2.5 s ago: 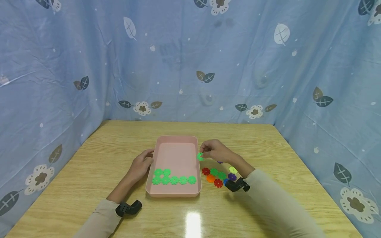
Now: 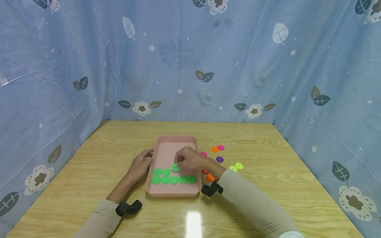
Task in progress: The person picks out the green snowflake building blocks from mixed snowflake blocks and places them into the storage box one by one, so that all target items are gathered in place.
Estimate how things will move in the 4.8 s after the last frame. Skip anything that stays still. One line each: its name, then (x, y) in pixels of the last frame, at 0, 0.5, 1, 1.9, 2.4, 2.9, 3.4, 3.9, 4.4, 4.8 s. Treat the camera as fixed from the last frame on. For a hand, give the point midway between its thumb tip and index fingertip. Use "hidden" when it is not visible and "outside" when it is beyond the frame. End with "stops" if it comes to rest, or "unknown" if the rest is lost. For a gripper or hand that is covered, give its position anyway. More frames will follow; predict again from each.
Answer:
right hand: (178, 166) (177, 169) (176, 170) (179, 163) (187, 160) (199, 159) (209, 164) (214, 172) (214, 173) (215, 170)

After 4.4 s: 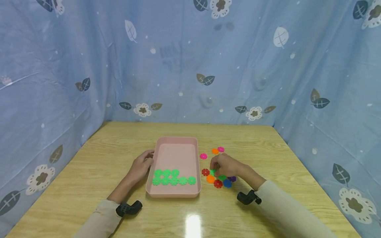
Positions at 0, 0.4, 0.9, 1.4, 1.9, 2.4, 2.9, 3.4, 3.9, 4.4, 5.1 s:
green snowflake block: (213, 173) (214, 171) (214, 170) (214, 166) (210, 162) (203, 159) (196, 159) (189, 160) (184, 164) (183, 168) (184, 172)
right hand: (214, 174) (216, 171) (217, 169) (216, 165) (212, 161) (204, 158) (197, 158) (191, 160) (185, 164) (184, 167) (184, 170)

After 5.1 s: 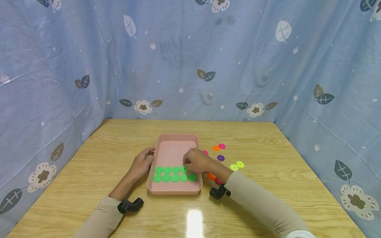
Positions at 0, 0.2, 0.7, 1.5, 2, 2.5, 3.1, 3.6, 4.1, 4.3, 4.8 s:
right hand: (185, 168) (185, 168) (185, 168) (187, 160) (194, 152) (203, 149) (212, 152) (216, 159) (220, 166) (221, 169) (223, 173)

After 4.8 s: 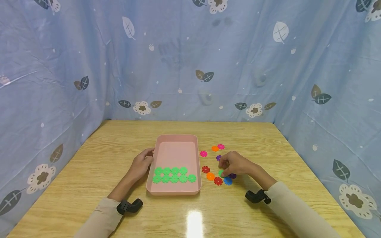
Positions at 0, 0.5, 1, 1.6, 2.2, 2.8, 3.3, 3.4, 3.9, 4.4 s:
green snowflake block: (222, 174) (222, 173) (221, 172) (219, 167) (212, 162) (202, 160) (195, 162) (194, 163) (193, 166) (193, 168)
right hand: (222, 173) (222, 174) (221, 173) (219, 168) (211, 162) (202, 159) (195, 161) (194, 162) (193, 164) (192, 165)

